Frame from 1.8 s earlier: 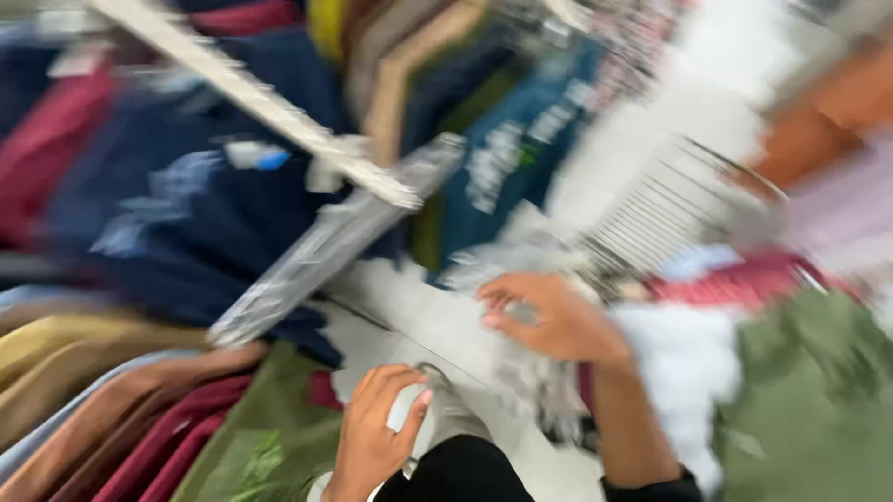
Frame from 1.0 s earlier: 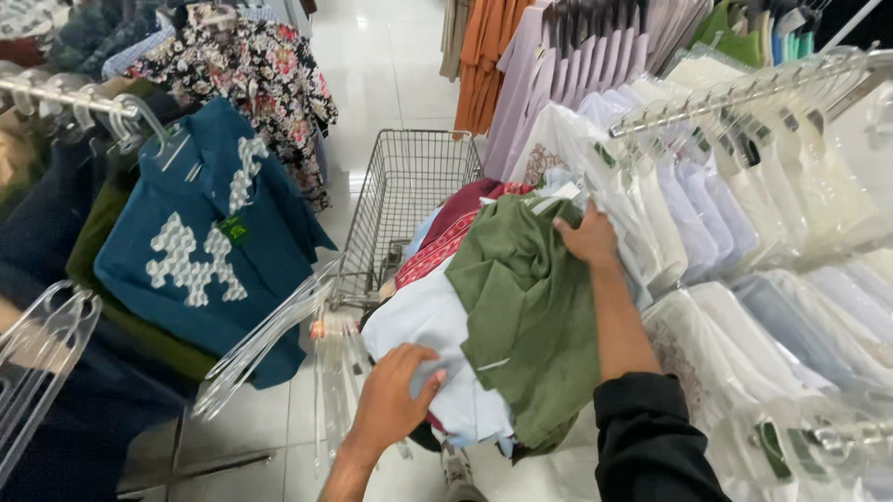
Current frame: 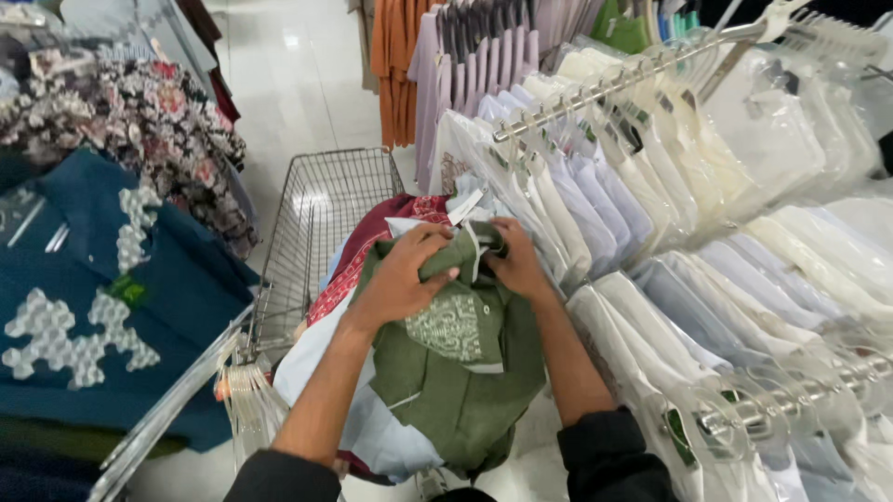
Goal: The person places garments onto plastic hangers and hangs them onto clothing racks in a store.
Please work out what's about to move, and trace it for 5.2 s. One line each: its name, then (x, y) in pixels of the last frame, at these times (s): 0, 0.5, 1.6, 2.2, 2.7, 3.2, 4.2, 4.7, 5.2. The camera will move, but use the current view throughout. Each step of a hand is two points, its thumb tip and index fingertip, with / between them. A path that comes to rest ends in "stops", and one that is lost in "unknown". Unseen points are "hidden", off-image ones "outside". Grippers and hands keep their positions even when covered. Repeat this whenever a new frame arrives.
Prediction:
olive green shirt with patterned chest panels: (458, 342) (441, 436) outside outside outside (402, 363) (421, 360) (418, 370) (406, 374)
left hand: (452, 272)/(455, 253) (354, 328)/(338, 318) outside outside outside (381, 260)/(367, 233) (469, 330)/(475, 289) (469, 334)/(455, 278) outside/(437, 469)
right hand: (485, 250)/(479, 231) (527, 361)/(599, 289) outside outside (616, 423)/(632, 444) (456, 231)/(480, 211) outside (515, 389)/(532, 362) (419, 362)/(411, 331)

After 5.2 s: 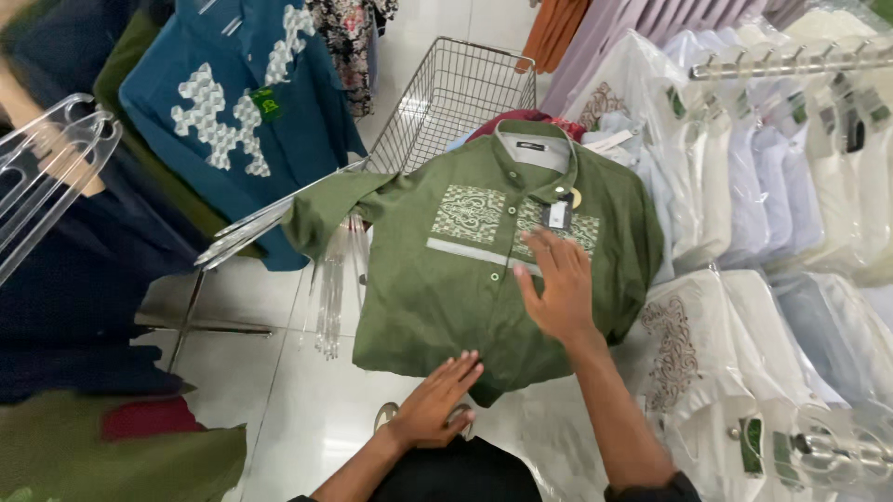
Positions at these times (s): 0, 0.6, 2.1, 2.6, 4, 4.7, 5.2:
olive green shirt with patterned chest panels: (495, 272) (434, 275) (538, 250) (560, 231) (558, 242) (140, 348) (140, 348)
left hand: (478, 414)/(484, 366) (400, 249)/(409, 221) (545, 168)/(517, 152) (533, 194)/(525, 137) (546, 223)/(558, 200) (379, 329)/(395, 298) outside
right hand: (515, 265)/(520, 234) (420, 368)/(403, 336) (574, 179)/(575, 162) (548, 179)/(542, 153) (509, 361)/(507, 328) (432, 397)/(432, 390) (46, 237)/outside

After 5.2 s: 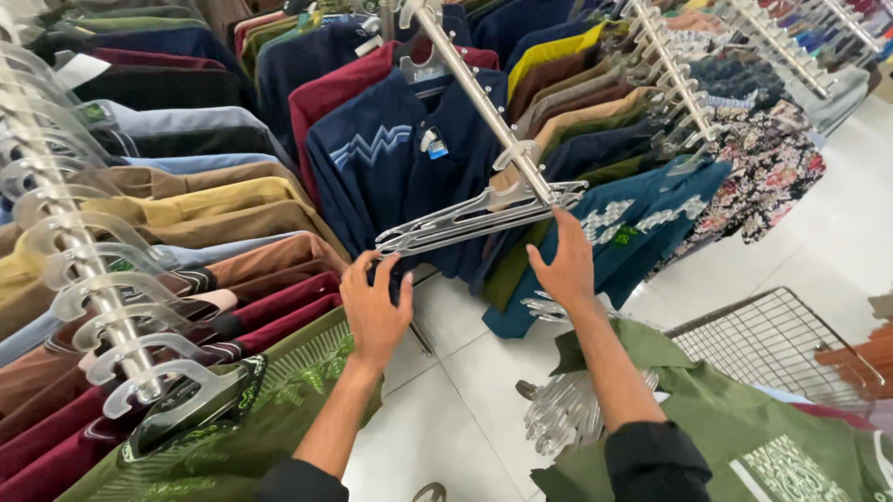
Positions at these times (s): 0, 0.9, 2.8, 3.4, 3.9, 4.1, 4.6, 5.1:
olive green shirt with patterned chest panels: (739, 453) (739, 453) (739, 453) outside outside outside outside outside
clear plastic hanger: (481, 216) (482, 219) outside outside outside outside outside (867, 454)
left hand: (409, 274)/(397, 255) (399, 236)/(396, 237) (618, 333)/(614, 341) (864, 456)/(892, 466) outside outside (876, 431)/(843, 397) (873, 422)/(833, 389)
right hand: (531, 247)/(552, 207) (520, 198)/(535, 198) outside outside outside outside outside outside

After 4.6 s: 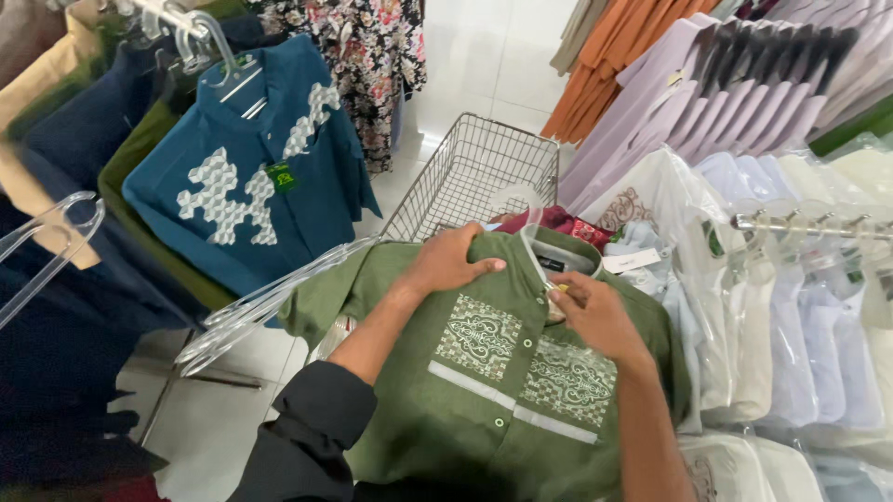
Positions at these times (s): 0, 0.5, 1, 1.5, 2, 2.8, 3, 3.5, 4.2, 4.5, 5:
olive green shirt with patterned chest panels: (509, 393) (519, 384) (513, 382) (524, 380) (530, 394) (533, 405) (530, 407) (524, 415) (517, 417) (518, 416) (525, 400)
clear plastic hanger: (530, 258) (521, 281) (519, 291) (531, 243) (537, 245) (548, 266) (559, 266) (564, 254) (543, 266) stops
left hand: (506, 268)/(485, 243) (504, 258)/(477, 241) (495, 254)/(475, 236) (531, 275)/(504, 251) (522, 280)/(504, 253) (500, 279)/(514, 266) (480, 297)/(486, 283) (488, 275)/(474, 275) (498, 287)/(488, 263) (499, 295)/(493, 251) (505, 421)/(502, 410)
right hand: (553, 295)/(545, 283) (584, 276)/(582, 296) (636, 330)/(650, 348) (630, 291)/(638, 339) (594, 323)/(607, 291) (600, 327)/(597, 303) (604, 334)/(604, 308) (612, 291)/(609, 290) (553, 361)/(554, 329) (597, 316)/(605, 288) (536, 408)/(553, 423)

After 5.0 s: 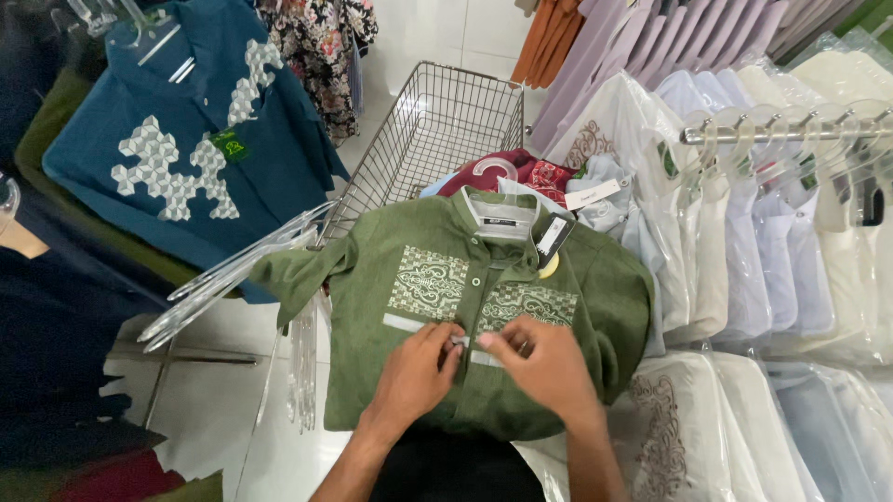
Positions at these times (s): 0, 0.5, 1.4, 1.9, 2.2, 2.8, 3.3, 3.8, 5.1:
olive green shirt with patterned chest panels: (472, 323) (468, 332) (462, 344) (463, 340) (462, 340) (463, 340) (461, 342) (461, 342) (472, 343)
left hand: (462, 350)/(460, 341) (453, 360)/(452, 362) (448, 366)/(450, 365) (448, 361)/(453, 360) (449, 361)/(454, 360) (447, 361)/(455, 363) (448, 355)/(457, 356) (449, 358)/(454, 359) (479, 295)/(476, 298)
right hand: (489, 333)/(508, 346) (485, 366)/(489, 362) (479, 370)/(481, 365) (472, 367)/(472, 361) (468, 369)/(468, 364) (458, 372)/(467, 366) (463, 370)/(464, 364) (466, 364)/(472, 364) (499, 317)/(496, 310)

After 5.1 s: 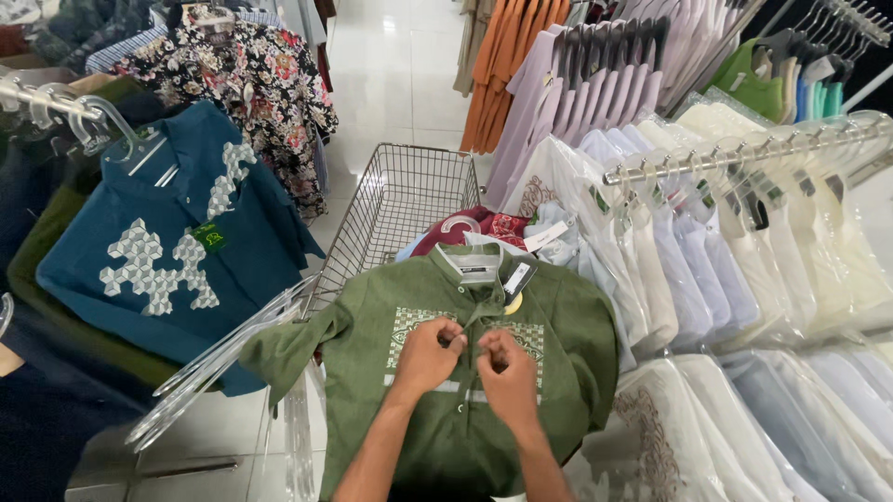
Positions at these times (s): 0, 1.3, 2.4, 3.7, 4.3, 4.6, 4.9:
left hand: (464, 337)/(461, 340) (464, 333)/(464, 336) (463, 333)/(469, 334) (460, 341)/(463, 321) (462, 314)/(459, 306) (472, 298)/(463, 298) (464, 289)/(465, 292)
right hand: (485, 354)/(481, 348) (482, 333)/(478, 343) (477, 339)/(477, 344) (476, 336)/(477, 342) (492, 321)/(499, 329) (490, 308)/(490, 311) (493, 303)/(490, 301)

